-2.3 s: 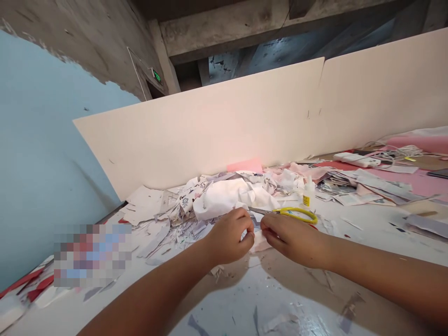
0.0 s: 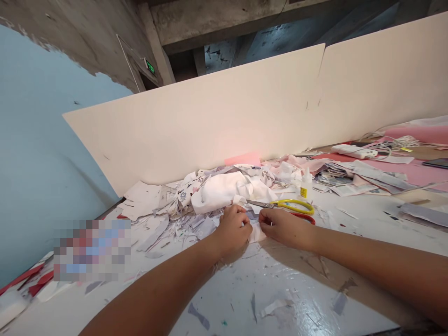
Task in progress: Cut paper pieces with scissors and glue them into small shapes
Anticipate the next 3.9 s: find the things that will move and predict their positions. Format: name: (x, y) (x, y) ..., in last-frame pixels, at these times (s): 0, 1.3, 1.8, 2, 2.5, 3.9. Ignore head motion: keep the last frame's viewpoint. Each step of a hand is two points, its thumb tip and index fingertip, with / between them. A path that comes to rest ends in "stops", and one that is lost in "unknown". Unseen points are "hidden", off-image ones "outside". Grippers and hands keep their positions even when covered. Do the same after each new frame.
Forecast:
left hand: (247, 225)/(249, 232) (249, 229)/(250, 228) (252, 235)/(250, 228) stops

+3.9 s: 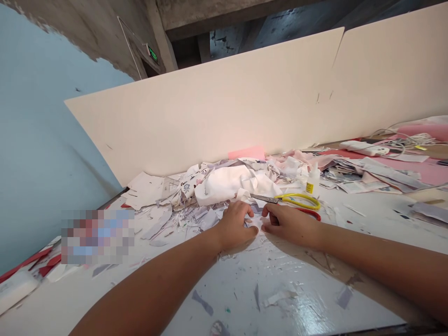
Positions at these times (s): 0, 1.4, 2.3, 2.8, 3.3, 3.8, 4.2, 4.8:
small folded white paper piece: (258, 223) (257, 224) (256, 224) (261, 223) (260, 225) (260, 226) (260, 229) (259, 233)
left hand: (253, 229)/(254, 219) (250, 223)/(250, 215) (243, 209)/(242, 195) (249, 240)/(260, 206) (252, 255)/(255, 221) (248, 252)/(256, 219) (249, 254)/(260, 226) (249, 255)/(262, 227)
right hand: (266, 225)/(266, 220) (267, 224)/(269, 230) (271, 218)/(264, 219) (284, 232)/(267, 211) (284, 244)/(269, 225) (286, 244)/(269, 228) (287, 249)/(270, 234) (281, 252)/(264, 231)

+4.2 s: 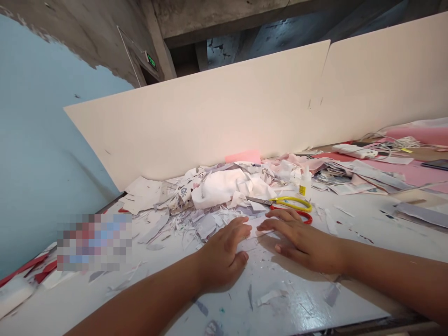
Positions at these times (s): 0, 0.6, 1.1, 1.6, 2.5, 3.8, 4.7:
left hand: (242, 255)/(252, 227) (243, 255)/(254, 228) (240, 254)/(256, 234) (239, 245)/(246, 221) (237, 250)/(251, 226) (238, 253)/(257, 236) (238, 251)/(252, 237)
right hand: (278, 249)/(263, 235) (272, 252)/(257, 233) (274, 253)/(259, 239) (272, 247)/(259, 229) (272, 250)/(261, 231) (278, 255)/(263, 238) (266, 200)/(262, 200)

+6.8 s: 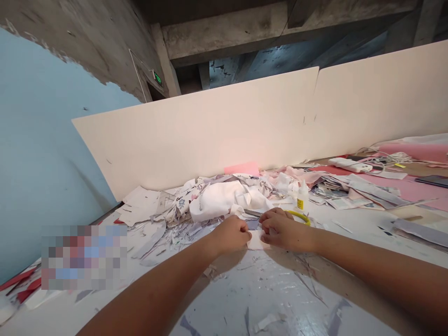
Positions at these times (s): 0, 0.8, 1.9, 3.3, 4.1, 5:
small folded white paper piece: (255, 240) (247, 217) (234, 197) (238, 200) stops
left hand: (249, 234)/(246, 241) (244, 218)/(240, 219) (228, 199)/(225, 201) (232, 202)/(231, 205) stops
right hand: (263, 237)/(270, 240) (279, 221)/(288, 222) (278, 237)/(285, 225) (270, 231)/(289, 233) stops

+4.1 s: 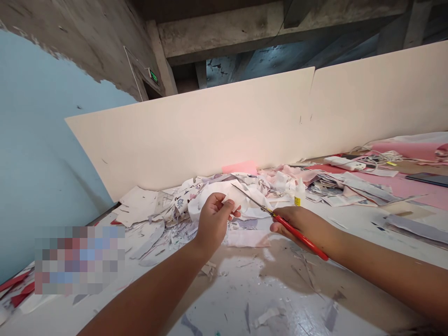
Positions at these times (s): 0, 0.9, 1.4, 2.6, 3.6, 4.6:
scissors with red and yellow handles: (279, 219) (279, 219) (279, 218) (285, 203) (281, 220) (280, 219)
small folded white paper piece: (237, 199) (237, 199) (236, 198) (259, 223) (235, 200) (236, 201)
left hand: (232, 199)/(229, 202) (232, 199)/(228, 201) (231, 199)/(226, 201) (253, 220)/(254, 222) (234, 199)/(231, 207) (238, 203)/(233, 211)
right hand: (267, 227)/(287, 231) (268, 226)/(287, 232) (269, 227)/(288, 232) (268, 217)/(272, 216) (270, 230)/(287, 230) (269, 229)/(286, 233)

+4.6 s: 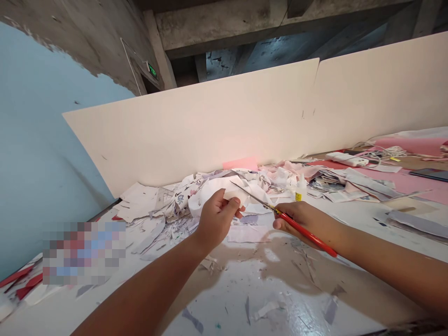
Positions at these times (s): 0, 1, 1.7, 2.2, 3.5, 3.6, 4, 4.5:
left hand: (238, 198)/(233, 206) (233, 193)/(232, 195) (238, 195)/(238, 200) (238, 196)/(237, 204) (236, 195)/(235, 193) (236, 194)/(235, 193) (236, 194)/(235, 194) (234, 195)/(234, 199)
right hand: (270, 225)/(287, 228) (270, 226)/(287, 230) (271, 231)/(286, 230) (270, 234)/(286, 231) (270, 229)/(288, 232) (270, 229)/(287, 233) (270, 229)/(285, 236) (272, 235)/(285, 237)

